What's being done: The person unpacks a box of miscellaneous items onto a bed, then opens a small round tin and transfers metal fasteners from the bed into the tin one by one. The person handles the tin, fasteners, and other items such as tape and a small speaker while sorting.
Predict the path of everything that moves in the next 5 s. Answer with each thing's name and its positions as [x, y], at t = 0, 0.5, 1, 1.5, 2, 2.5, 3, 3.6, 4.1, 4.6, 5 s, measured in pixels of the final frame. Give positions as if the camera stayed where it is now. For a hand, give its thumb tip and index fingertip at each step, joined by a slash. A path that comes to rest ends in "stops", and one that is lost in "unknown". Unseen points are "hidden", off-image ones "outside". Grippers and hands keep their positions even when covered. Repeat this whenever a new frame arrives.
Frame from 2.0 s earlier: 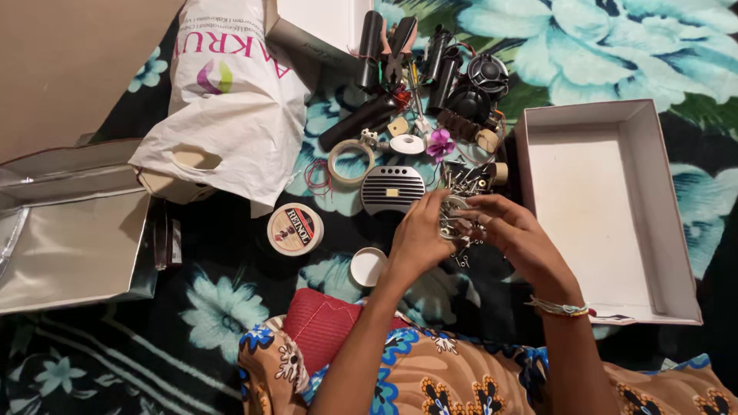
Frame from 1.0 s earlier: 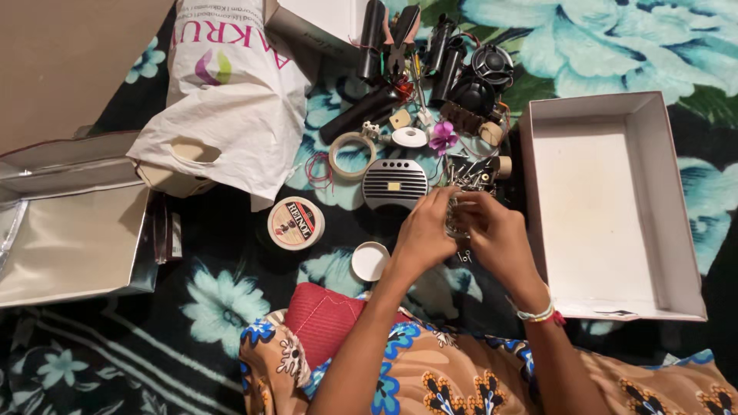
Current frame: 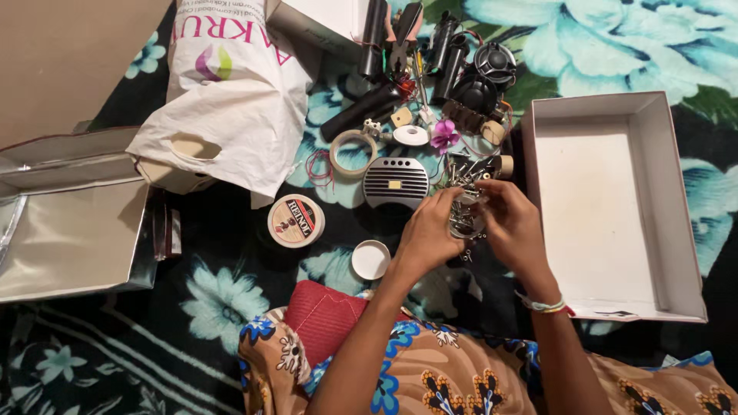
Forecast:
small round clear tin: [465, 214] [465, 215] [449, 201] [425, 186] [428, 188] [431, 190] [454, 204] [458, 209] [445, 196] stops
bunch of metal screws: hidden hidden hidden hidden [458, 223] [486, 219] [478, 211] hidden hidden hidden hidden
left hand: [460, 235]/[459, 188] [463, 239]/[458, 189] [463, 224]/[439, 176] [443, 204]/[411, 164] [446, 207]/[414, 166] [449, 211]/[419, 167] [462, 226]/[447, 180] [469, 233]/[455, 185] [459, 221]/[437, 173] stops
right hand: [481, 204]/[478, 185] [482, 206]/[484, 199] [505, 193]/[502, 172] [445, 229]/[461, 201] [460, 224]/[458, 215] [500, 205]/[472, 198] [488, 217]/[473, 196] [475, 210]/[472, 201] [503, 205]/[498, 183] [462, 255]/[476, 222] [461, 248]/[460, 239]

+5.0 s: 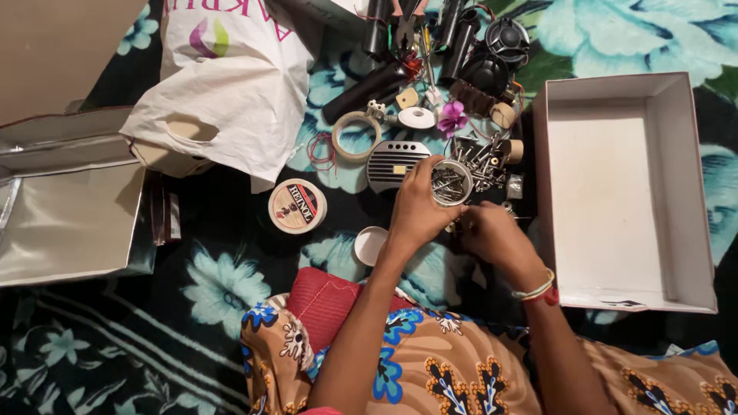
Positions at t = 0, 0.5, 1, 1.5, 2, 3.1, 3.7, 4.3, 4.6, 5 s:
small round clear tin: [451, 182] [451, 182] [460, 193] [467, 208] [473, 204] [447, 177] [445, 180] [466, 197] [471, 206] [473, 205]
left hand: [464, 207]/[442, 158] [462, 201]/[442, 157] [465, 216]/[456, 167] [477, 225]/[472, 177] [474, 229]/[472, 179] [465, 200]/[438, 152] [463, 205]/[437, 156] [469, 220]/[457, 171] [474, 228]/[472, 178] [470, 228]/[472, 181]
right hand: [464, 234]/[464, 224] [511, 215]/[482, 192] [498, 208]/[480, 188] [489, 218]/[463, 186] [487, 192]/[486, 179] [448, 245]/[462, 206] [455, 234]/[454, 233] [518, 227]/[483, 204] [489, 213]/[476, 198] [491, 206]/[482, 190]

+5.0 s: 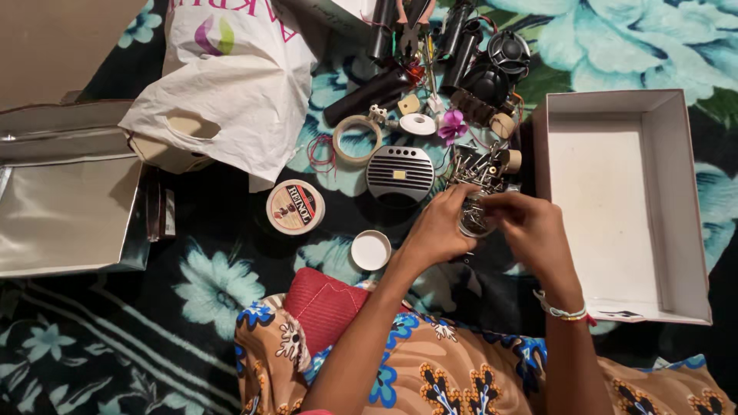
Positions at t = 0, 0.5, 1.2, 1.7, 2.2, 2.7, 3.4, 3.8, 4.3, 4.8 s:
small round clear tin: [476, 213] [477, 208] [445, 177] [443, 181] [443, 180] [440, 180] [438, 178] [439, 177] [459, 193] [471, 209]
bunch of screws with cream washer: hidden hidden hidden hidden hidden hidden [470, 211] [474, 212] [485, 203] hidden
left hand: [472, 236]/[476, 189] [478, 234]/[473, 182] [463, 200]/[434, 153] [463, 204]/[433, 156] [461, 204]/[432, 155] [459, 202]/[431, 155] [458, 199]/[427, 153] [458, 199]/[428, 153] [472, 213]/[453, 168] [464, 229]/[470, 181]
right hand: [494, 215]/[485, 199] [513, 206]/[499, 192] [456, 261]/[442, 230] [461, 246]/[458, 238] [440, 237]/[473, 212] [443, 227]/[451, 213] [482, 218]/[460, 206] [504, 189]/[476, 200] [504, 196]/[483, 194] [485, 208]/[478, 190]

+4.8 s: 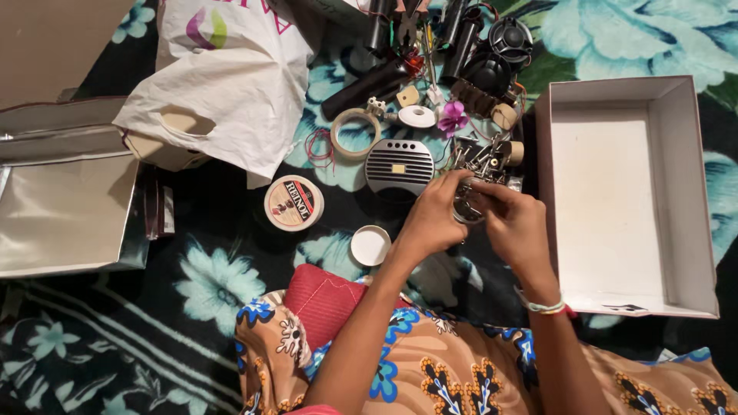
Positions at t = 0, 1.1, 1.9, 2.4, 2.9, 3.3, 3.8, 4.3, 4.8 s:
small round clear tin: [469, 201] [426, 163] [431, 165] [429, 163] [453, 182] [464, 194] [466, 195] [440, 170] [437, 170]
bunch of metal screws: hidden hidden hidden [457, 209] [497, 197] [493, 196] hidden hidden hidden
left hand: [462, 221]/[468, 173] [446, 184]/[414, 140] [450, 186]/[419, 141] [449, 185]/[417, 139] [466, 210]/[448, 157] [473, 218]/[464, 167] [463, 216]/[466, 169] [457, 193]/[431, 145] [455, 192]/[427, 145]
right hand: [483, 199]/[476, 181] [435, 225]/[456, 207] [438, 211]/[445, 198] [475, 199]/[459, 203] [516, 205]/[490, 177] [499, 198]/[484, 182] [477, 189]/[476, 181] [505, 220]/[511, 206] [497, 201]/[497, 201]

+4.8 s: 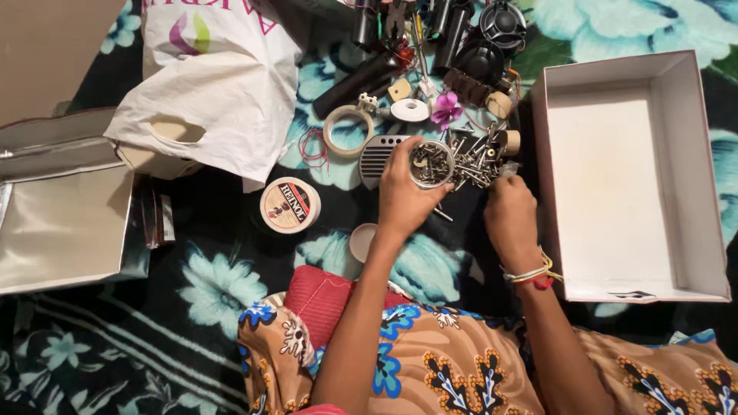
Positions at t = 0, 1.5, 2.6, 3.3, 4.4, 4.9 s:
small round clear tin: [430, 164] [424, 162] [473, 192] [422, 151] [427, 153] [429, 153]
small silvery block: [509, 169] [509, 169] hidden hidden [504, 176] [545, 166]
left hand: [450, 186]/[419, 139] [444, 183]/[412, 137] [478, 211]/[476, 165] [445, 171]/[409, 126] [447, 174]/[413, 129] [449, 176]/[416, 127]
right hand: [496, 192]/[496, 192] [432, 204]/[439, 193] [495, 193]/[478, 168] [478, 192]/[486, 168] [503, 188]/[503, 163] [550, 162]/[554, 149]

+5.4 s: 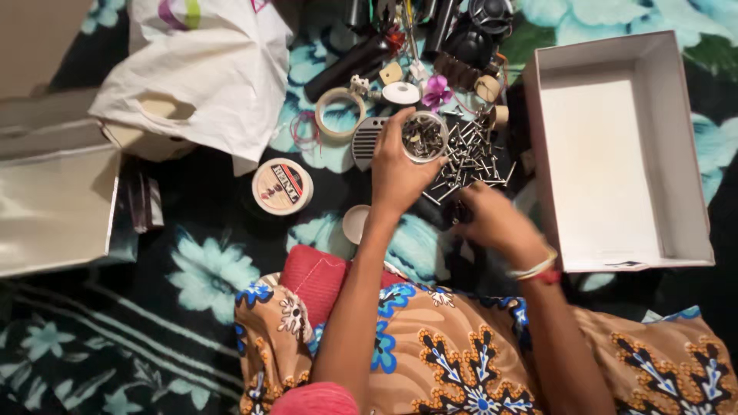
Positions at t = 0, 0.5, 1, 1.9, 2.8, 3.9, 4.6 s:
small round clear tin: [423, 136] [431, 144] [435, 154] [442, 166] [434, 152] [439, 156] [439, 157]
left hand: [443, 159]/[411, 111] [449, 167]/[422, 119] [453, 179]/[427, 128] [453, 189]/[438, 139] [450, 176]/[425, 127] [455, 179]/[432, 128] [454, 180]/[432, 130]
right hand: [455, 230]/[454, 198] [458, 242]/[452, 230] [458, 224]/[455, 216] [489, 170]/[482, 165] [500, 191]/[501, 189] [463, 187]/[480, 179] [472, 187]/[471, 183]

